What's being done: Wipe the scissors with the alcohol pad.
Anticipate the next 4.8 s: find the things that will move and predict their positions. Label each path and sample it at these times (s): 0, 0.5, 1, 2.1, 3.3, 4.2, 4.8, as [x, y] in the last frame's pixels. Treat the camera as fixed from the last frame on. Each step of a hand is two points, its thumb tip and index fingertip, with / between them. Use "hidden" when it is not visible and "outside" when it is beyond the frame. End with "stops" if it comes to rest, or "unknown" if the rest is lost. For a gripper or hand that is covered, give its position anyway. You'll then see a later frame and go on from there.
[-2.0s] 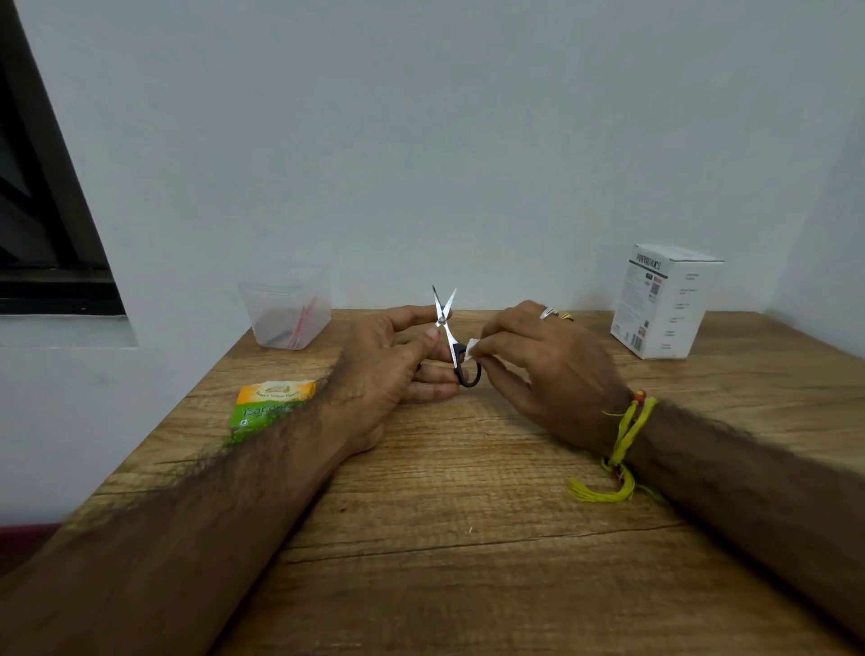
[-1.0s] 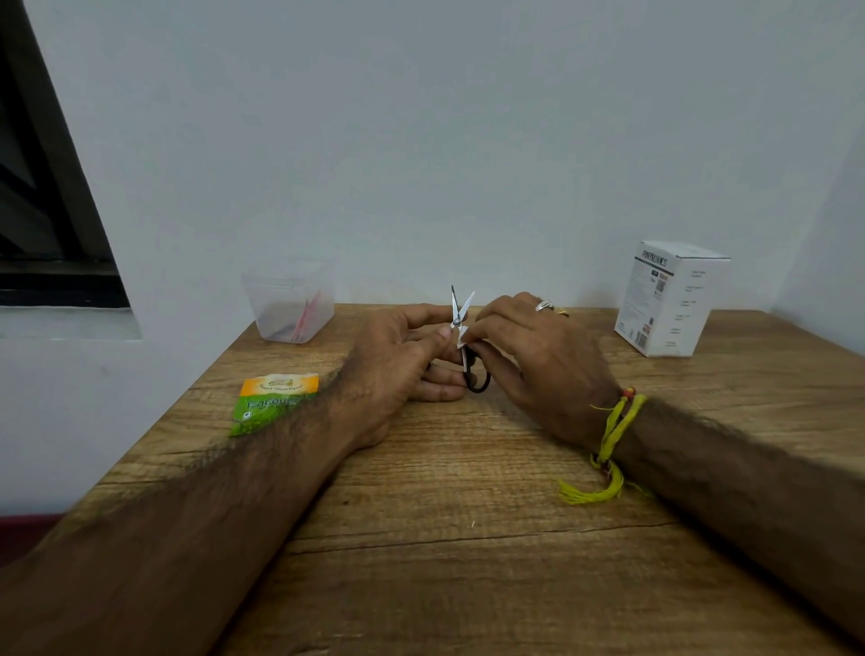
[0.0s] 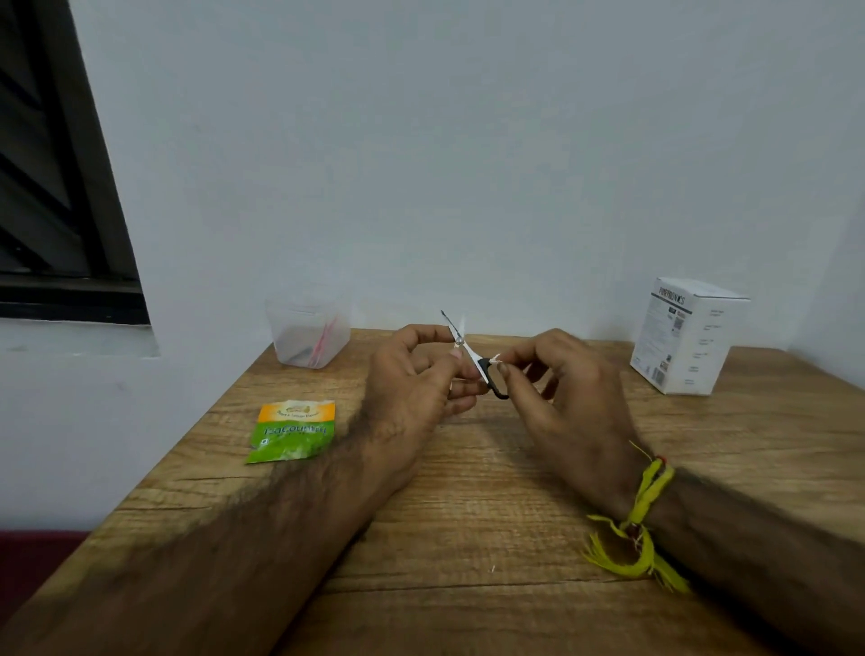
small scissors with black handles: [468, 352] [474, 354] [472, 354] [488, 363] [501, 351] [478, 356] [490, 361]
small white alcohol pad: [495, 358] [512, 356] [505, 368] [504, 400] [531, 359] [495, 364] [490, 361]
left hand: [464, 357]/[459, 337] [473, 365]/[475, 345] [459, 359]/[471, 339] [464, 357]/[484, 342] [485, 359]/[492, 334] [476, 360]/[465, 347] [481, 349]/[483, 346]
right hand: [506, 367]/[502, 366] [516, 355]/[512, 358] [510, 369]/[508, 370] [532, 391]/[515, 394] [526, 361]/[526, 368] [510, 368]/[501, 361] [510, 365]/[502, 359]

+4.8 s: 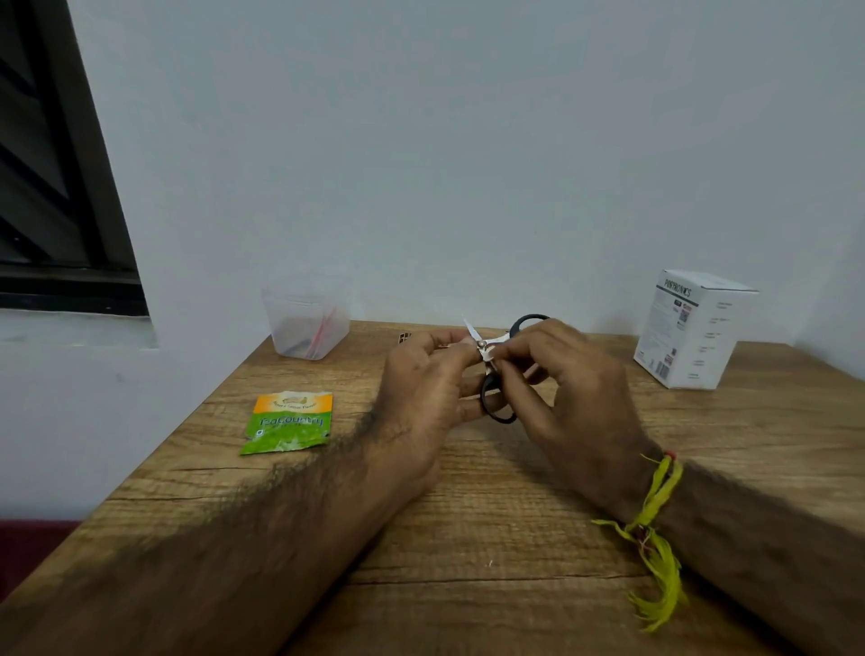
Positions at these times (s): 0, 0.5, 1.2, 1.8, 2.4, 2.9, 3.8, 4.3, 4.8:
small scissors with black handles: [489, 353] [504, 370] [501, 365] [502, 373] [513, 376] [513, 380] [485, 371] stops
small white alcohol pad: [489, 353] [499, 341] [500, 343] [497, 339] [508, 327] [507, 329] [484, 367] stops
left hand: [480, 341]/[483, 338] [503, 355]/[504, 346] [510, 369]/[500, 338] [510, 374]/[502, 345] [514, 380]/[511, 351] [519, 384]/[514, 351] [477, 348]/[480, 351] stops
right hand: [510, 357]/[502, 351] [515, 344]/[513, 342] [515, 356]/[510, 345] [515, 349]/[512, 343] [521, 337]/[517, 336] [525, 337]/[519, 333] [501, 377]/[491, 373] stops

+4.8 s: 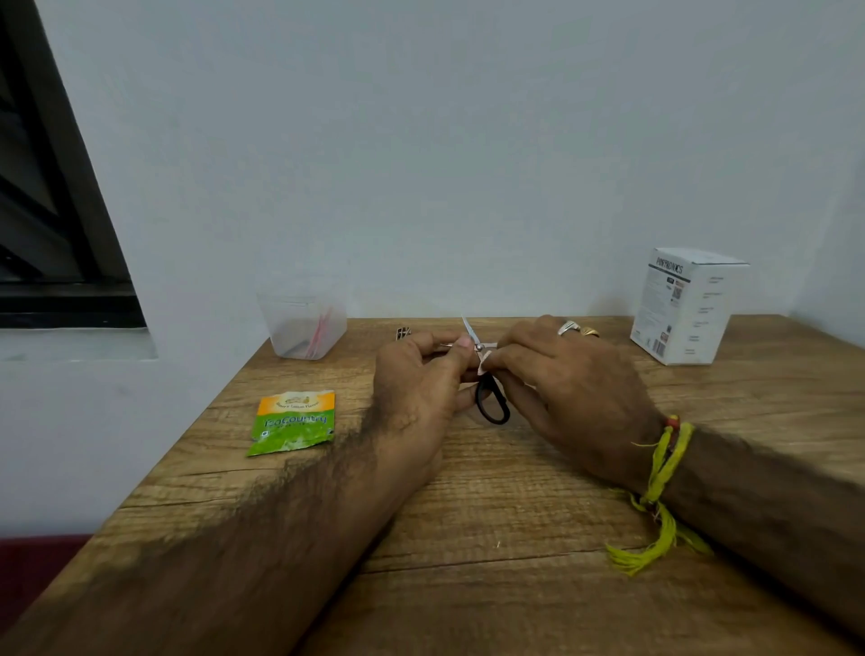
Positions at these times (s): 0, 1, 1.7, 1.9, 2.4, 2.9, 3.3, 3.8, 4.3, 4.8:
small white alcohol pad: [484, 361] [479, 369] [475, 386] [479, 390] [480, 413] [496, 421] [500, 401] [495, 390] [485, 386] [500, 394]
right hand: [498, 370]/[492, 362] [494, 379]/[489, 375] [490, 393]/[491, 387] [494, 402]/[495, 395] [500, 426]/[495, 419] [517, 429]/[505, 425] [515, 412]/[511, 406] [511, 402]/[505, 393] [500, 402]/[497, 395] [501, 394]/[503, 407]

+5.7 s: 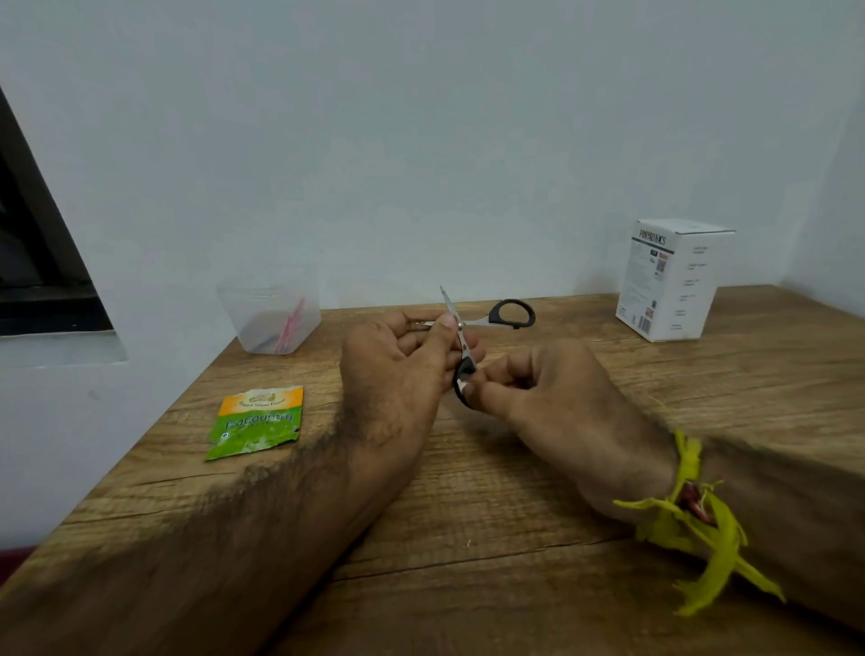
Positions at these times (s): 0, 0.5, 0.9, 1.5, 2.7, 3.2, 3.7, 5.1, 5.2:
small scissors with black handles: [465, 334] [462, 346] [478, 354] [472, 367] [457, 340] [464, 337] [459, 316] [492, 361] [496, 361]
small white alcohol pad: [464, 385] [456, 395] [467, 432] hidden [461, 384] [517, 307] [491, 323] [511, 303] [494, 318]
left hand: [447, 316]/[452, 318] [445, 322]/[451, 325] [478, 346]/[478, 347] [478, 350]/[474, 352] [434, 319]/[442, 323] [450, 312]/[451, 320] [445, 306]/[445, 303] [486, 365]/[485, 349] [488, 370]/[490, 350]
right hand: [464, 383]/[462, 399] [458, 404]/[464, 421] [486, 418]/[466, 419] [497, 422]/[477, 423] [462, 374]/[459, 391] [519, 306]/[521, 311] [500, 327]/[493, 325] [522, 309]/[519, 306] [510, 322]/[508, 321]

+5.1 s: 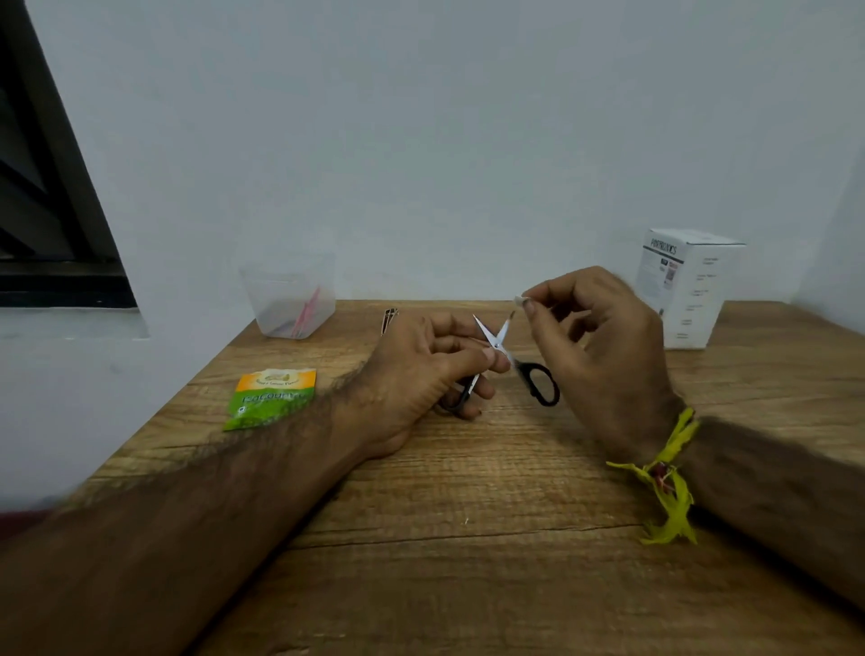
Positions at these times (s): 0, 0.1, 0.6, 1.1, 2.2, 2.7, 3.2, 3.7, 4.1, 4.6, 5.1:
small scissors with black handles: [499, 356] [503, 356] [493, 367] [486, 377] [492, 358] [498, 359] [487, 356] [487, 354] [487, 355] [492, 356] [486, 352]
small white alcohol pad: [520, 300] [504, 314] [487, 327] [481, 327] [486, 339] [503, 327] [492, 352] [494, 351] [495, 352] [518, 350] [507, 364]
left hand: [492, 359]/[493, 344] [494, 364]/[498, 345] [508, 376]/[496, 356] [510, 381]/[499, 363] [503, 373]/[478, 343] [497, 371]/[478, 340] [483, 359]/[473, 339] [483, 356]/[473, 336] [481, 356]/[469, 335] stops
right hand: [531, 306]/[528, 303] [519, 319]/[516, 318] [505, 336]/[501, 334] [504, 332]/[498, 330] [507, 347]/[499, 345] [523, 331]/[515, 330] [512, 362]/[507, 359] [508, 356]/[501, 352] [512, 364]/[507, 362] [539, 348]/[533, 348] [522, 375]/[517, 373]

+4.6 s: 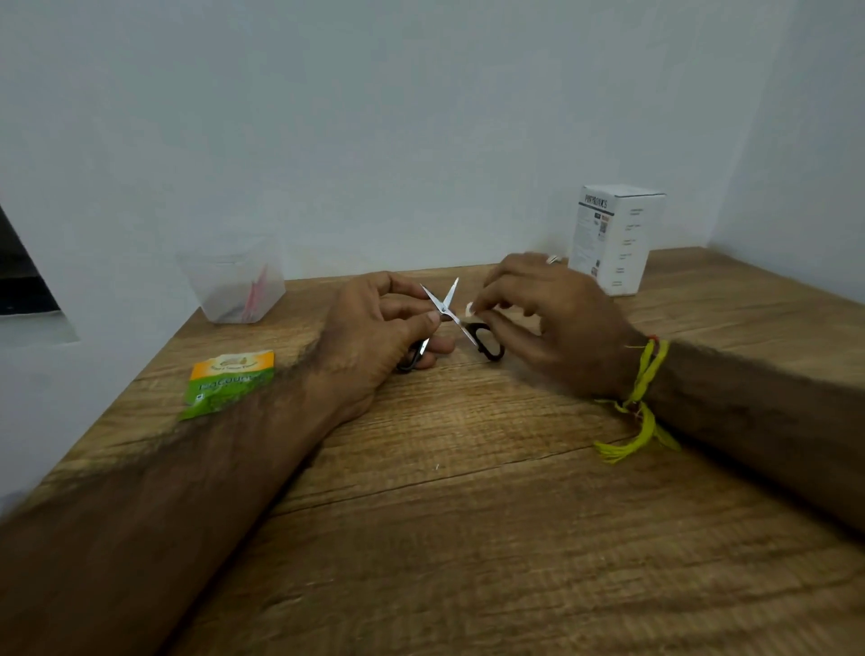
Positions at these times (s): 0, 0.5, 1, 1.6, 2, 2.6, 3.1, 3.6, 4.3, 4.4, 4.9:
small scissors with black handles: [447, 318] [441, 315] [443, 314] [444, 315] [441, 315] [443, 316] [446, 316] [444, 315] [469, 315] [465, 315] [459, 317]
small white alcohol pad: [470, 308] [462, 323] [468, 331] [479, 344] [487, 352] [494, 339] [481, 328] [475, 330] [498, 327] [495, 330] [500, 343]
left hand: [437, 319]/[426, 300] [432, 321]/[421, 301] [433, 319]/[423, 301] [433, 319]/[423, 300] [433, 320]/[424, 301] [433, 320]/[424, 301] [434, 320]/[424, 302] [435, 320]/[424, 301] [458, 315]/[442, 296] [454, 315]/[440, 295] [444, 318]/[436, 295]
right hand: [490, 305]/[484, 305] [477, 332]/[472, 331] [480, 333]/[476, 333] [493, 354]/[483, 354] [504, 359]/[491, 359] [507, 346]/[494, 340] [495, 331]/[486, 327] [490, 333]/[481, 333] [505, 324]/[513, 345] [500, 331]/[506, 352] [506, 349]/[497, 354]

